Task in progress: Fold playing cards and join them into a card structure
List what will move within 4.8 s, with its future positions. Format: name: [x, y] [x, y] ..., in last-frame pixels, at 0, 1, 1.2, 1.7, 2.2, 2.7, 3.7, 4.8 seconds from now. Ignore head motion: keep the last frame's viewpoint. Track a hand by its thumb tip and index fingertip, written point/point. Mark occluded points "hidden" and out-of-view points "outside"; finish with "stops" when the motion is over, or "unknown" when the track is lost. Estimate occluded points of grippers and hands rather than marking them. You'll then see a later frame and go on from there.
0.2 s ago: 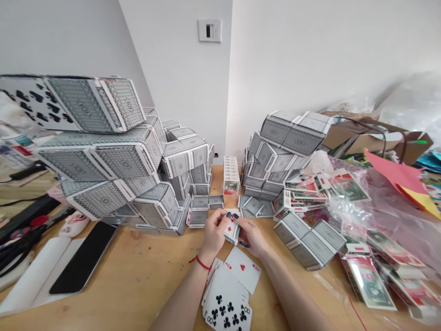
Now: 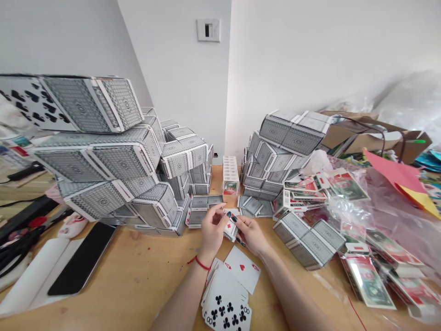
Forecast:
folded ace playing card: [231, 226] [230, 223] [229, 219] [233, 218] [231, 219] [233, 219] [242, 214] [235, 219]
left hand: [227, 216]/[226, 208] [228, 213]/[228, 218] [225, 212]/[226, 216] [225, 214]/[224, 202] [223, 213]/[224, 202] [227, 216]/[234, 207] [239, 228]/[238, 225] [234, 230]/[232, 229]
right hand: [234, 218]/[234, 228] [228, 220]/[226, 220] [225, 223]/[230, 220] [239, 214]/[235, 212] [239, 222]/[237, 219] [237, 221]/[236, 218] [247, 212]/[244, 205] [239, 218]/[233, 214]

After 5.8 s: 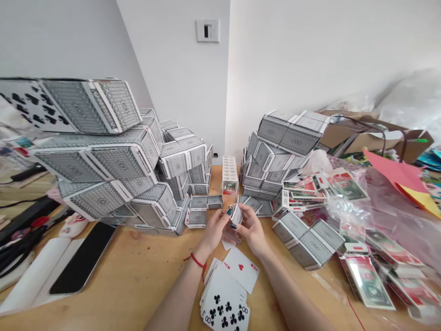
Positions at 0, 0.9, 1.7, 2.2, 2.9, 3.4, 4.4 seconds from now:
left hand: [230, 215]/[233, 217] [239, 228]/[235, 208] [234, 224]/[232, 206] [230, 224]/[232, 206] [233, 227]/[236, 208] [228, 223]/[232, 206] [228, 212]/[228, 220]
right hand: [235, 225]/[239, 207] [244, 217]/[243, 201] [240, 220]/[237, 205] [241, 216]/[236, 209] [243, 216]/[239, 215] [235, 223]/[236, 208] [232, 223]/[232, 223]

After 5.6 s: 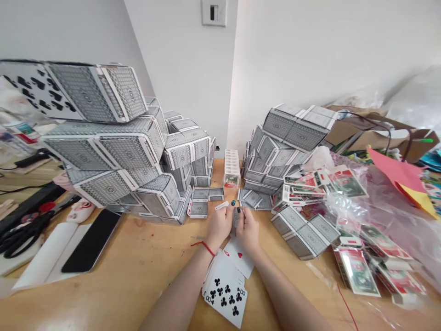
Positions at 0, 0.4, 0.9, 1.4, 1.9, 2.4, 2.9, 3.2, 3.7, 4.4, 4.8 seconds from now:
folded ace playing card: [237, 215] [236, 216] [241, 212] [241, 208] [247, 203] [246, 196] [246, 196] [246, 196] hidden hidden hidden
folded gray-backed playing card: [222, 206] [221, 207] [223, 206] [222, 207] [225, 206] [213, 202] [212, 201] [216, 195] stops
red ace playing card: [236, 228] [236, 228] [236, 228] [236, 228] [236, 228] [224, 217] [227, 215] [240, 208] [252, 211] [249, 206] [245, 201]
left hand: [232, 206]/[231, 221] [231, 203]/[230, 219] [237, 209]/[233, 225] [236, 211]/[234, 220] [228, 207]/[230, 216] [214, 205]/[220, 210] [216, 206]/[220, 208] [221, 207]/[225, 202] [243, 227]/[238, 208] [241, 222]/[237, 201] [244, 225]/[243, 204]
right hand: [240, 213]/[235, 214] [241, 212]/[235, 214] [247, 209]/[242, 210] [249, 204]/[244, 209] [253, 202]/[254, 207] [227, 219]/[232, 212] [225, 220]/[232, 207] [240, 208]/[244, 200] [263, 203]/[247, 202] [255, 202]/[254, 203] [248, 204]/[249, 207]

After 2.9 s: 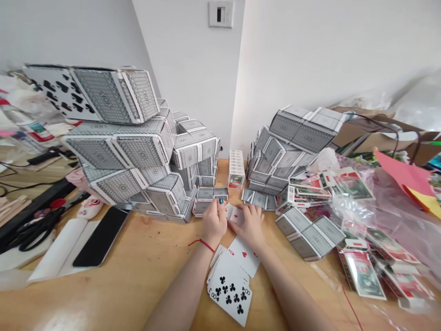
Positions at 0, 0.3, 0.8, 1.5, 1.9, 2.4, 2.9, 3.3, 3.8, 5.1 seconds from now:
red ace playing card: [234, 214] [248, 208] [258, 211] [255, 206] [251, 201] [246, 202] [241, 203] [239, 205] [236, 206] [247, 203]
ace of diamonds playing card: hidden [237, 220] [243, 221] [243, 214] [245, 215] [242, 208] [242, 203] [241, 205] [244, 206] [237, 207]
left hand: [222, 205]/[225, 208] [227, 207]/[231, 201] [248, 226]/[243, 207] [247, 222]/[243, 201] [250, 225]/[248, 204] [247, 218]/[244, 198] [232, 206]/[227, 195] [234, 205]/[235, 205] [236, 206]/[239, 211] [231, 203]/[231, 210]
right hand: [230, 219]/[237, 207] [245, 208]/[249, 200] [269, 203]/[252, 202] [260, 203]/[259, 203] [254, 204]/[254, 207] [246, 206]/[244, 202] [248, 206]/[246, 200] [248, 205]/[244, 204] [250, 204]/[246, 203] [245, 206]/[242, 205]

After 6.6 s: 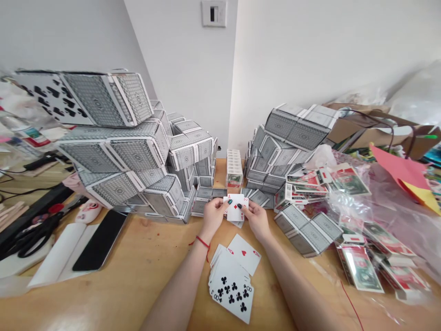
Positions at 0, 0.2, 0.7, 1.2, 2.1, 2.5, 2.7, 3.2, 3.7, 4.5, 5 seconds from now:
ace of diamonds playing card: [235, 207] [236, 207] [239, 205] [237, 208] [234, 211] [233, 207] [237, 208] [235, 205] [235, 208] [226, 210] [233, 209]
left hand: [231, 203]/[230, 205] [230, 203]/[231, 204] [229, 203]/[233, 199] [235, 206]/[234, 204] [227, 202]/[227, 214] [227, 204]/[228, 211] [234, 208]/[233, 214] [229, 203]/[230, 210] [229, 206]/[231, 212] [232, 204]/[230, 201] [226, 200]/[232, 196]
right hand: [241, 206]/[238, 202] [241, 206]/[239, 204] [245, 205]/[243, 201] [243, 207]/[241, 206] [237, 210]/[238, 211] [241, 205]/[236, 203] [244, 208]/[241, 204] [247, 203]/[245, 206] [240, 207]/[241, 210] [232, 217]/[232, 215] [239, 209]/[238, 205]

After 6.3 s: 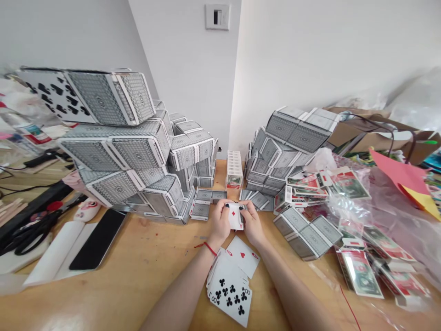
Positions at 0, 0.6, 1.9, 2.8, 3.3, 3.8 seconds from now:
ace of diamonds playing card: [234, 216] [233, 222] [230, 215] [230, 213] [234, 200] [239, 211]
left hand: [228, 209]/[233, 206] [230, 210]/[232, 213] [229, 208]/[232, 206] [229, 205]/[232, 206] [231, 206]/[230, 205] [234, 211]/[233, 216]
right hand: [240, 210]/[240, 207] [236, 210]/[237, 215] [235, 214]/[234, 213] [234, 212]/[233, 215] [243, 206]/[244, 206] [245, 204]/[241, 201]

